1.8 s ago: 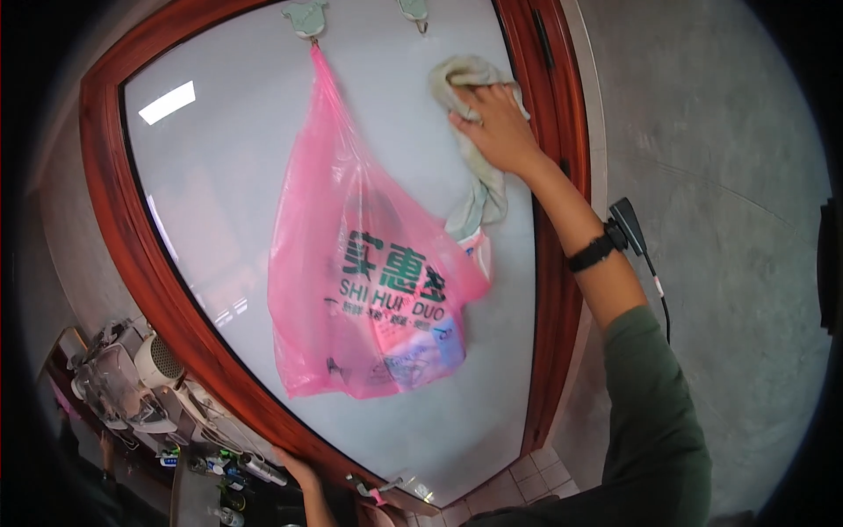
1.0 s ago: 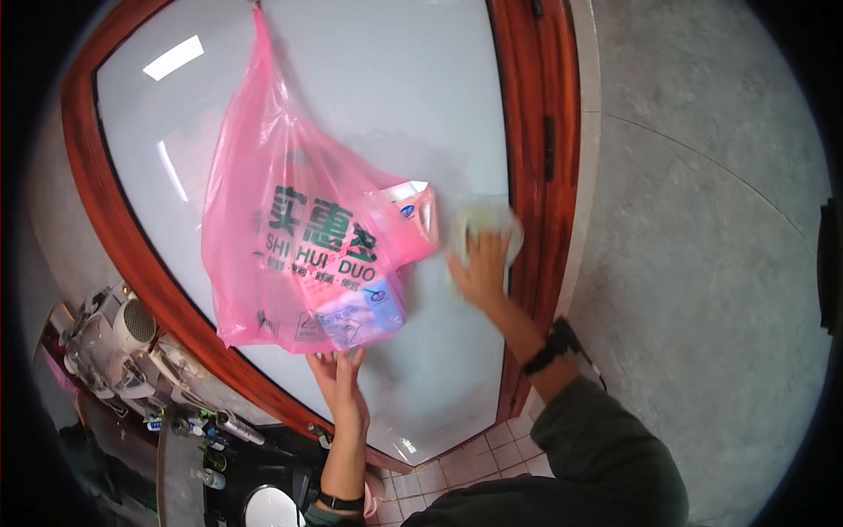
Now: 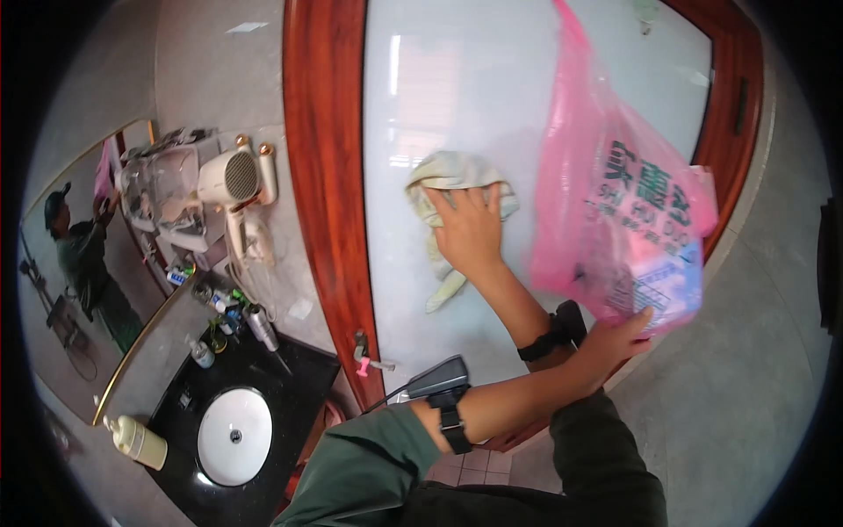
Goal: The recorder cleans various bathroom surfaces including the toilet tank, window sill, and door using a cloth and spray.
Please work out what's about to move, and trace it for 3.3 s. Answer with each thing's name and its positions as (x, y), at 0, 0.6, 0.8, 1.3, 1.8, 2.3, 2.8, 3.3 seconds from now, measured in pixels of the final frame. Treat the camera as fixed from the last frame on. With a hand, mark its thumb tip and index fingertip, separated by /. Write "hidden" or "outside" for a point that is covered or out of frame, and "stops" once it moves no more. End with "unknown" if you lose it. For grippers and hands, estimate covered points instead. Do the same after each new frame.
pale green cleaning cloth: (457, 188) (416, 250) (383, 302) (425, 333) (433, 355) (572, 307) (573, 358) (522, 421)
pink plastic bag with packets: (619, 204) (585, 206) (533, 185) (533, 185) (533, 185) hidden hidden hidden
left hand: (646, 312)/(647, 309) (593, 335)/(571, 304) (532, 385)/(507, 344) (320, 437)/(318, 420) (358, 408)/(361, 393) (402, 373)/(405, 358) (400, 361)/(405, 354) (397, 340)/(398, 333)
right hand: (436, 230)/(428, 194) (400, 277)/(395, 252) (375, 328)/(368, 307) (430, 349)/(428, 339) (418, 362)/(414, 354) (529, 315)/(550, 304) (575, 335)/(589, 323) (512, 417)/(530, 414)

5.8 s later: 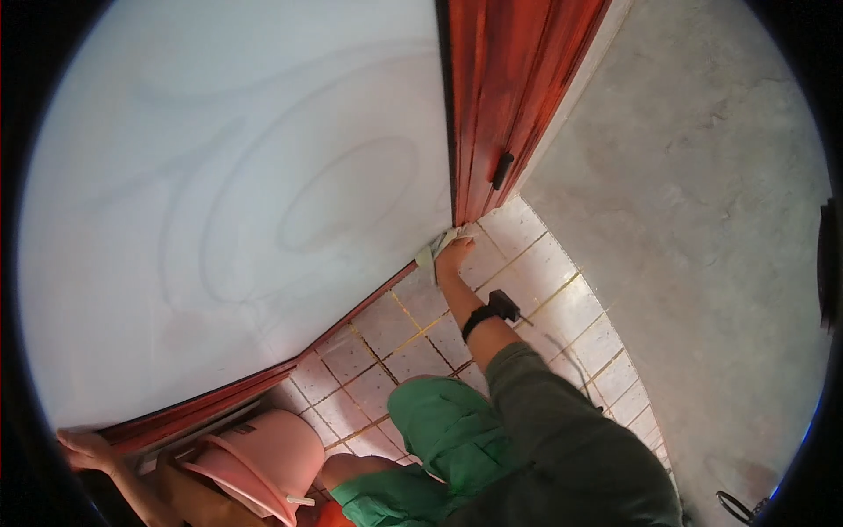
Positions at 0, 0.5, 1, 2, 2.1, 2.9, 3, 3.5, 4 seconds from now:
pale green cleaning cloth: (440, 246) (460, 240) (477, 174) hidden hidden (162, 357) (158, 370) (82, 449) (113, 392)
right hand: (464, 238)/(460, 235) (482, 222)/(484, 226) (490, 151)/(504, 143) unknown

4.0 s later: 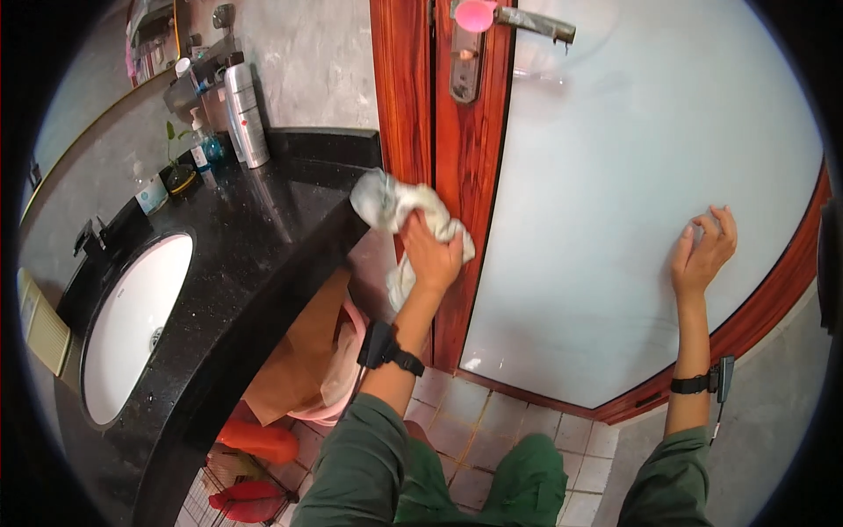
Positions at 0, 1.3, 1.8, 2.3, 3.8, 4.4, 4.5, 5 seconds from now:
pale green cleaning cloth: (411, 215) (428, 371) (464, 384) (475, 374) (534, 366) (528, 370) (541, 372) (562, 363)
left hand: (459, 232)/(409, 211) (425, 360)/(420, 368) (449, 370)/(437, 383) (449, 364)/(450, 373) (550, 374)/(556, 371) (529, 371)/(528, 362) (541, 371)/(536, 361) (550, 314)/(550, 292)

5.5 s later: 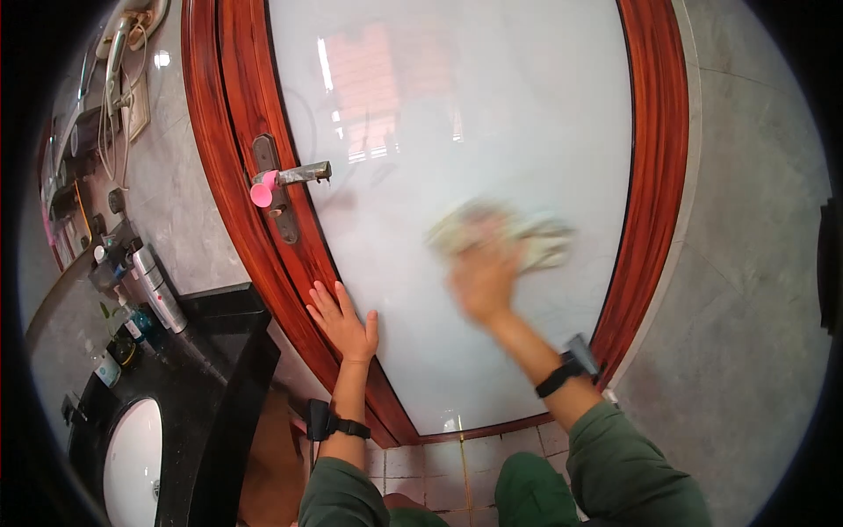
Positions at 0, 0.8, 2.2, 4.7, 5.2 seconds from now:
pale green cleaning cloth: (501, 237) (395, 139) (506, 302) (550, 425) (421, 445)
left hand: (377, 304)/(339, 277) (380, 306)/(333, 280) (372, 309)/(320, 278) (370, 314)/(332, 276) (354, 307)/(333, 312)
right hand: (468, 271)/(470, 241) (354, 190)/(346, 173) (487, 324)/(492, 309) (537, 415)/(524, 414) (428, 442)/(414, 439)

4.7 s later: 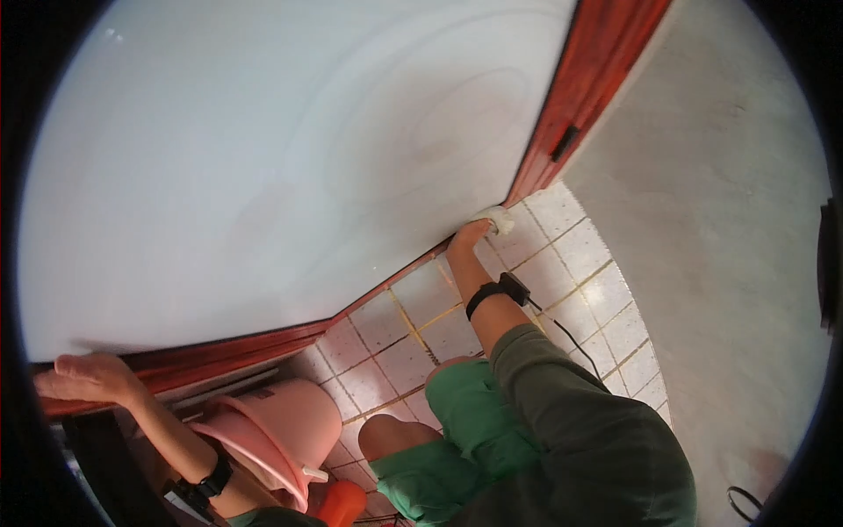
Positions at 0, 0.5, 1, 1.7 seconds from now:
pale green cleaning cloth: (493, 220) (347, 314) (311, 309) (261, 506)
right hand: (470, 213)/(451, 214) (351, 310)/(337, 310) (336, 274)/(317, 277) (193, 400)/(185, 437)

